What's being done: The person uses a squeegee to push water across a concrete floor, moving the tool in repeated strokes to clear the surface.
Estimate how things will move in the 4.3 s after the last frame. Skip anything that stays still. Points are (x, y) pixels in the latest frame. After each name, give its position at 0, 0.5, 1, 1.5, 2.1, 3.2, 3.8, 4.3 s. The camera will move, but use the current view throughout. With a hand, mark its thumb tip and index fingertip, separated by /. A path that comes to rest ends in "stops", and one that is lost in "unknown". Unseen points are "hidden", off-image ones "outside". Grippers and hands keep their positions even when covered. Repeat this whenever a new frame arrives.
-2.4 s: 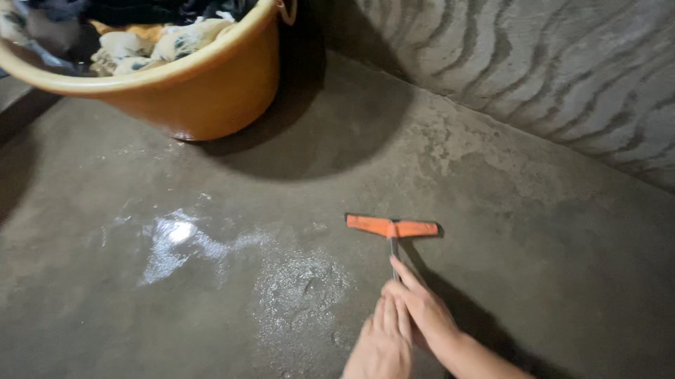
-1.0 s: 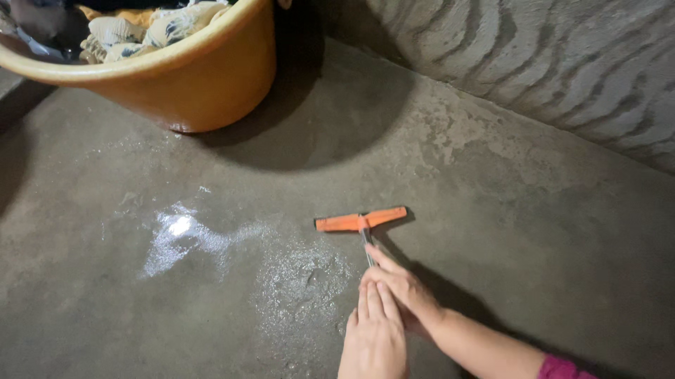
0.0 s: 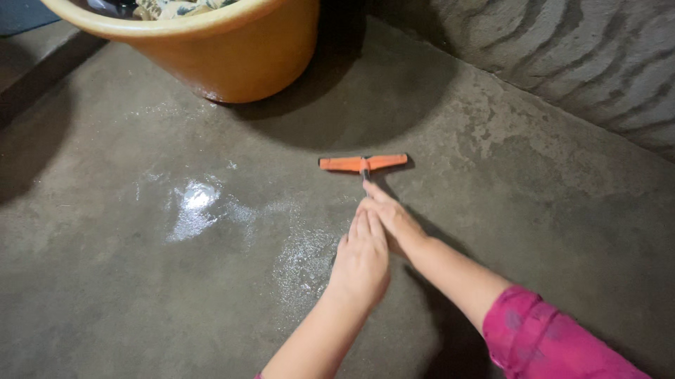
orange squeegee with metal handle: (365, 169) (339, 166) (313, 201) (277, 223) (257, 227) (157, 223) (107, 233) (57, 264)
left hand: (375, 251)/(367, 213) (358, 239)/(348, 206) (340, 290)/(325, 253) (282, 328)/(275, 280) (275, 325)/(259, 286) (184, 296)/(168, 265) (142, 295)/(123, 269) (97, 328)/(71, 306)
right hand: (364, 220)/(361, 213) (347, 201)/(339, 192) (325, 258)/(323, 256) (283, 262)/(277, 268) (279, 268)/(274, 266) (180, 262)/(181, 264) (150, 267)/(147, 264) (110, 297)/(106, 294)

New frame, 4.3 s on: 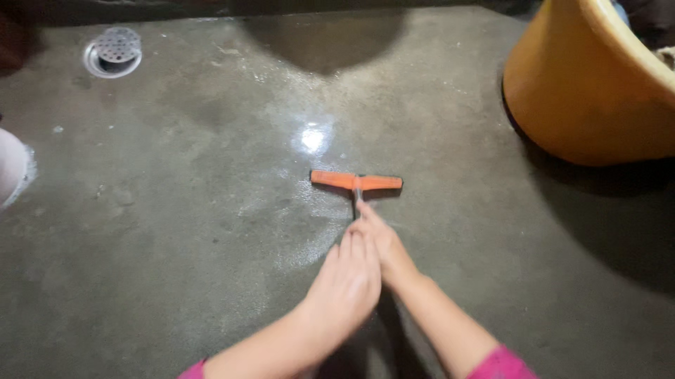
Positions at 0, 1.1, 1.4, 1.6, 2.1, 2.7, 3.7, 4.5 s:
orange squeegee with metal handle: (358, 188) (256, 209) (253, 166) (297, 219) (328, 177) (391, 193) (462, 259) (527, 264)
left hand: (364, 272)/(358, 237) (270, 313)/(258, 275) (268, 252)/(258, 217) (313, 318)/(303, 283) (338, 270)/(330, 232) (385, 283)/(384, 245) (448, 351)/(450, 314) (494, 341)/(505, 308)
right hand: (356, 238)/(352, 232) (258, 277)/(255, 268) (263, 219)/(257, 206) (301, 289)/(293, 279) (333, 235)/(325, 224) (386, 243)/(379, 236) (455, 296)/(444, 284) (493, 299)/(482, 293)

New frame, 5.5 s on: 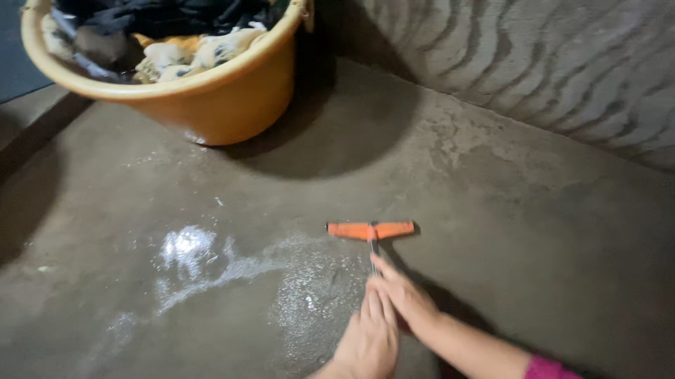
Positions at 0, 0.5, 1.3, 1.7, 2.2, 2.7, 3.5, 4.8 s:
orange squeegee with metal handle: (372, 237) (423, 242) (509, 202) (485, 226) (479, 188) (441, 169) (321, 240) outside
left hand: (386, 327)/(377, 292) (429, 337)/(423, 296) (506, 293)/(508, 255) (487, 322)/(483, 280) (471, 267)/(472, 224) (443, 244)/(436, 210) (377, 322)/(355, 301) outside
right hand: (377, 294)/(373, 290) (420, 306)/(412, 305) (499, 252)/(493, 254) (483, 274)/(473, 275) (467, 220)/(455, 225) (430, 220)/(425, 212) (348, 295)/(341, 291) outside

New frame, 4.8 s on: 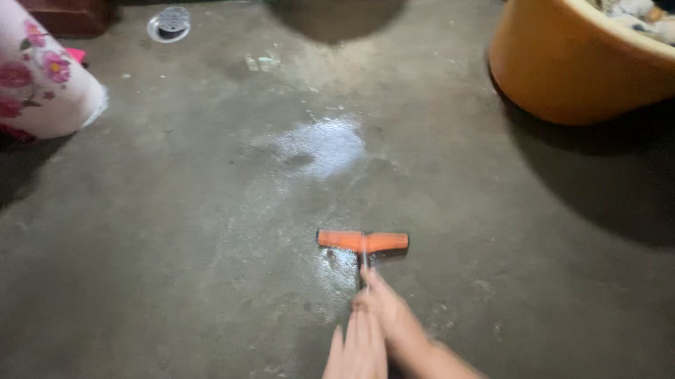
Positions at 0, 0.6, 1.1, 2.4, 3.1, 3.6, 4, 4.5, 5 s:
orange squeegee with metal handle: (364, 248) (289, 279) (211, 299) outside (252, 365) (291, 309) (316, 251) (386, 239) (425, 280)
left hand: (375, 339)/(366, 309) (307, 376)/(298, 343) outside/(214, 368) outside outside outside/(303, 373) (337, 336)/(328, 296) (399, 333)/(390, 294) (433, 371)/(428, 333)
right hand: (362, 310)/(359, 291) (295, 348)/(289, 344) (227, 339)/(219, 330) outside outside (308, 372)/(298, 362) (326, 303)/(322, 296) (391, 291)/(389, 287) (430, 353)/(423, 344)

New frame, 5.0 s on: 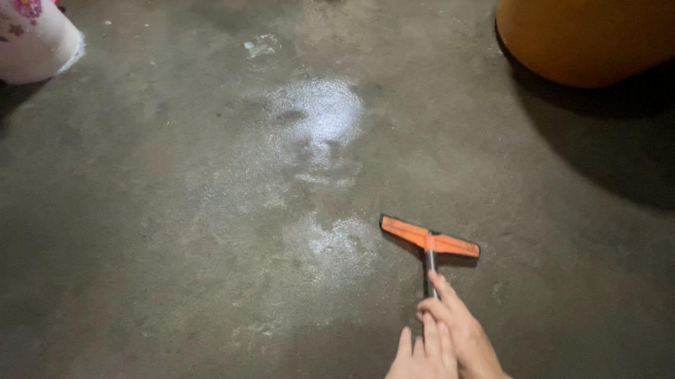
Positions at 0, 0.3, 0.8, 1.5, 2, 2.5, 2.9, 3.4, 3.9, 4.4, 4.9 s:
orange squeegee with metal handle: (429, 247) (426, 209) (378, 230) (297, 246) (222, 262) (146, 295) (130, 358) (160, 343) (168, 292) (171, 255) (212, 252)
left hand: (433, 338)/(430, 299) (435, 305)/(431, 259) (432, 352)/(422, 290) (356, 281)/(351, 263) (280, 283)/(278, 268) (216, 303)/(215, 290) outside/(206, 357) (233, 365)/(231, 342) (239, 310)/(236, 291) (244, 269)/(242, 253) (275, 280)/(272, 258)
right hand: (430, 320)/(423, 311) (423, 261)/(416, 237) (439, 298)/(427, 289) (354, 297)/(343, 276) (275, 309)/(273, 296) (210, 328)/(203, 313) outside/(200, 369) outside/(207, 357) (225, 344)/(218, 321) (228, 297)/(213, 278) (258, 302)/(247, 277)

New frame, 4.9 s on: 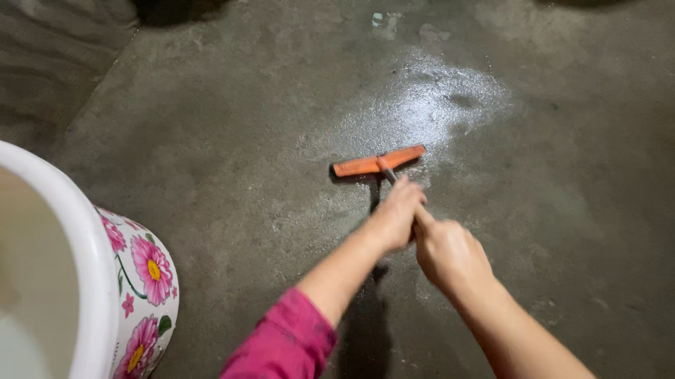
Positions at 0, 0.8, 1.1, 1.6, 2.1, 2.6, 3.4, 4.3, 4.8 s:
orange squeegee with metal handle: (383, 166) (403, 169) (404, 225) (365, 214) (312, 177) (272, 180) (331, 166) (446, 211) (426, 164)
left hand: (415, 218)/(423, 197) (434, 216)/(440, 196) (431, 289)/(445, 271) (400, 269)/(408, 249) (348, 216)/(352, 208) (314, 214)/(317, 209) (368, 212)/(371, 194) (468, 268)/(471, 248) (413, 274)/(417, 212)
right hand: (422, 224)/(413, 200) (440, 225)/(435, 205) (448, 318)/(445, 276) (417, 299)/(406, 260) (360, 233)/(351, 211) (333, 237)/(317, 212) (381, 231)/(376, 200) (482, 309)/(474, 260) (426, 238)/(409, 203)

